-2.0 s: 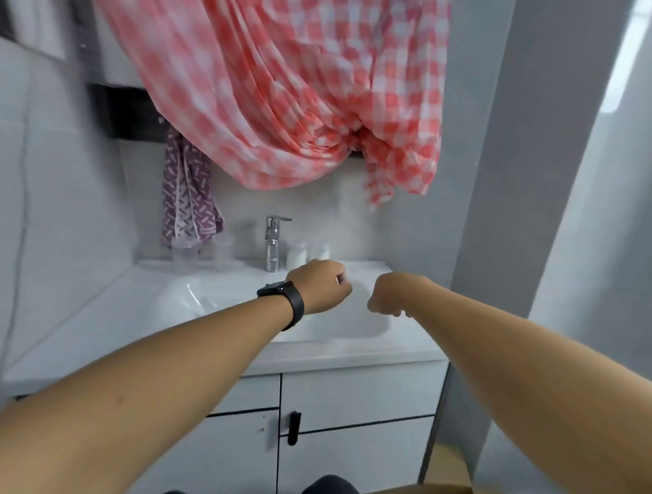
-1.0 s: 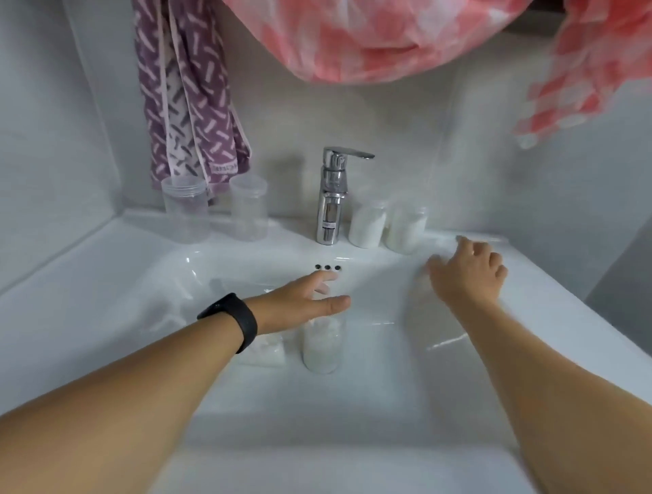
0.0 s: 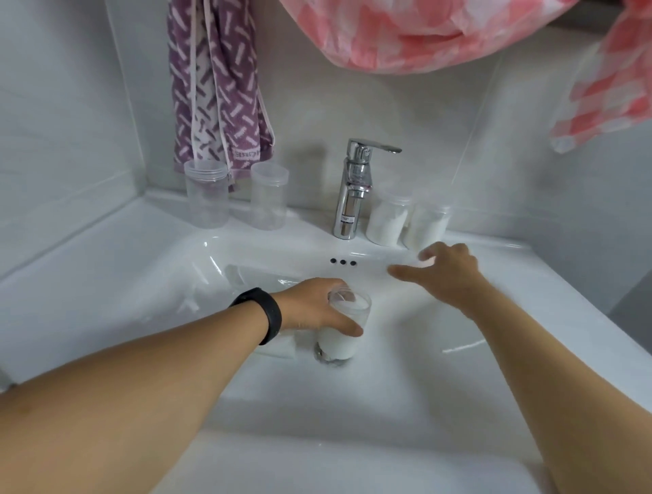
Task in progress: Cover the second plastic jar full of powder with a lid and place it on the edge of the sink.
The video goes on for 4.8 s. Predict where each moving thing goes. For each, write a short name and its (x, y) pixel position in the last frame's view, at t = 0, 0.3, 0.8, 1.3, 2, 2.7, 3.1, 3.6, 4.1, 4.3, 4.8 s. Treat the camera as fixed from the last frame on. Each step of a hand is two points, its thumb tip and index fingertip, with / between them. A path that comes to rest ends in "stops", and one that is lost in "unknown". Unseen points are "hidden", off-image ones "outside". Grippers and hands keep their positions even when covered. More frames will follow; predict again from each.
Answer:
clear plastic jar full of white powder: (342, 326) (347, 314) (356, 291) (380, 268) (381, 264) (393, 258) (392, 255) (396, 255) (395, 258) (383, 249) (447, 245)
clear plastic screw lid: hidden (379, 244) (372, 262) (405, 241) (409, 230) (423, 233) (424, 241) (428, 237) (424, 242) (410, 235) (464, 223)
left hand: (363, 332)/(357, 303) (371, 313)/(368, 283) (382, 293)/(370, 271) (395, 301)/(375, 257) (371, 239)/(399, 283) (377, 239)/(398, 278) (400, 275)/(375, 252) (375, 237)/(393, 271) (398, 277)/(374, 253) (386, 268)/(353, 244) (357, 279)/(349, 268)
right hand: (390, 267)/(416, 260) (356, 262)/(369, 227) (361, 267)/(360, 239) (388, 231)/(392, 244) (404, 216)/(389, 226) (417, 210)/(408, 229) (425, 217)/(425, 248) (426, 211)/(417, 239) (423, 216)/(417, 234) (384, 229)/(399, 229) (428, 226)/(477, 214)

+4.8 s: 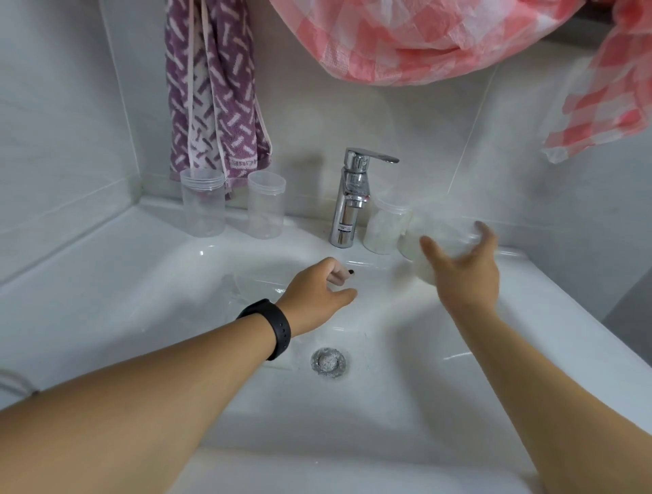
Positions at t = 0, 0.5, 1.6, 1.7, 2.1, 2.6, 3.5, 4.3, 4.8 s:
clear plastic jar full of white powder: (444, 254) (461, 241) stops
clear plastic screw lid: (461, 232) (470, 224) stops
clear plastic jar: (266, 208) (266, 208) (266, 208) (270, 196) (309, 240) (345, 272) (349, 250) (355, 263) (356, 267)
clear plastic screw lid: (267, 181) (267, 181) (267, 181) (270, 181) (322, 222) (380, 268) (389, 237) (390, 243) (386, 242)
left hand: (355, 288)/(347, 277) (345, 294)/(346, 285) (290, 207)/(237, 196) (290, 204)/(238, 190) (330, 261)/(303, 228) (356, 300)/(339, 248) (345, 243)/(355, 290) (335, 240)/(347, 313) (345, 245)/(364, 308)
right hand: (426, 235)/(473, 223) (447, 241)/(473, 243) (369, 275)/(374, 276) (368, 274)/(372, 276) (365, 224)/(372, 220) (375, 231)/(366, 257) (397, 200)/(378, 228) (395, 208)/(381, 236) (384, 212)/(369, 244)

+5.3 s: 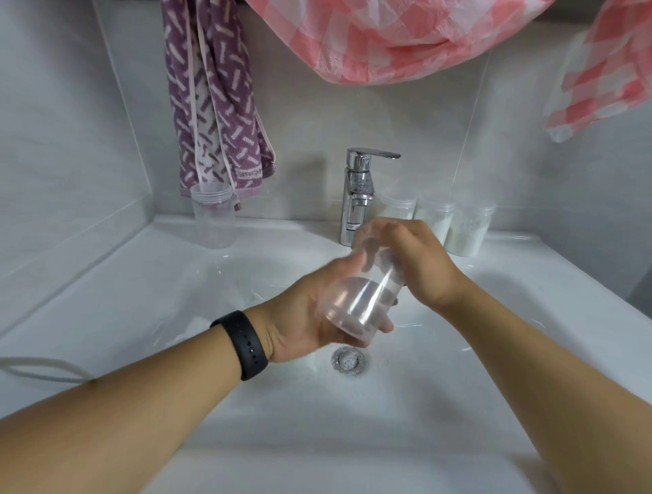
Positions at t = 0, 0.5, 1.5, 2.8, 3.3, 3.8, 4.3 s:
clear plastic jar: (365, 291) (357, 314) (351, 344) stops
clear plastic screw lid: (381, 241) (426, 212) hidden (477, 269) (477, 269) (477, 269) hidden
clear zip bag of white powder: hidden hidden (279, 340) (287, 369) (298, 364) (321, 335) (388, 308)
left hand: (374, 260)/(396, 295) (379, 329)/(364, 281) (299, 311)/(307, 310) (319, 335)/(310, 337) (335, 296)/(317, 311) (322, 273)/(295, 278) (325, 253)/(339, 248)
right hand: (376, 226)/(356, 253) (401, 203)/(425, 202) (399, 263)/(397, 267) (299, 327)/(286, 349) (309, 308)/(277, 324) (338, 282)/(338, 314) (379, 249)/(410, 265)

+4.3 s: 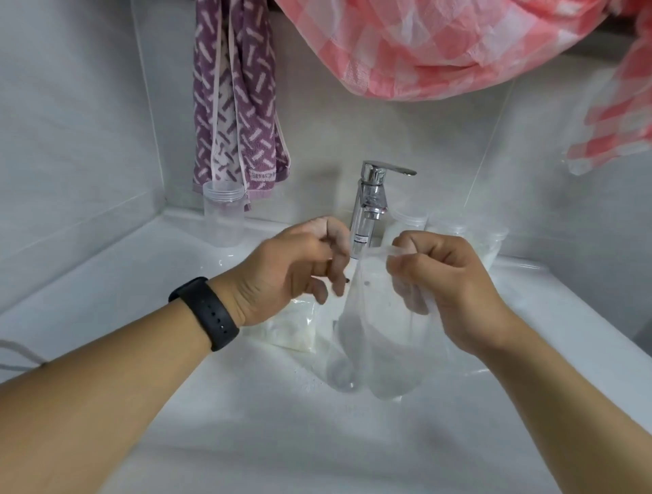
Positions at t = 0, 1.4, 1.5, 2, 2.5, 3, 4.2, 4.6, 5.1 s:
clear zip bag of white powder: (392, 326) (397, 259) (400, 268) (398, 281) stops
left hand: (334, 263)/(348, 260) (361, 267)/(340, 217) (363, 273)/(360, 244) (353, 269)/(358, 280) (353, 277)/(359, 290) (352, 278)/(357, 292) stops
right hand: (389, 265)/(420, 284) (436, 248)/(418, 255) (436, 251)/(423, 258) (439, 251)/(427, 265) (441, 248)/(438, 268) (440, 244)/(449, 273) (442, 236)/(451, 269) stops

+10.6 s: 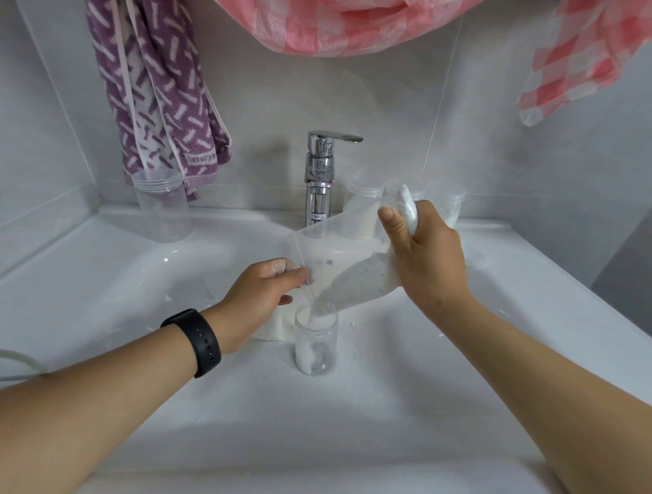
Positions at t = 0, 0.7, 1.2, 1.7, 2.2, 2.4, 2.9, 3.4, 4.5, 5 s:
right hand: (386, 206)/(409, 234) (389, 204)/(410, 236) (389, 201)/(410, 230) (395, 201)/(407, 234) (396, 197)/(409, 234) (397, 198)/(409, 234) (399, 196)/(408, 231) (393, 199)/(410, 236) (386, 200)/(399, 235) (383, 202)/(399, 235)

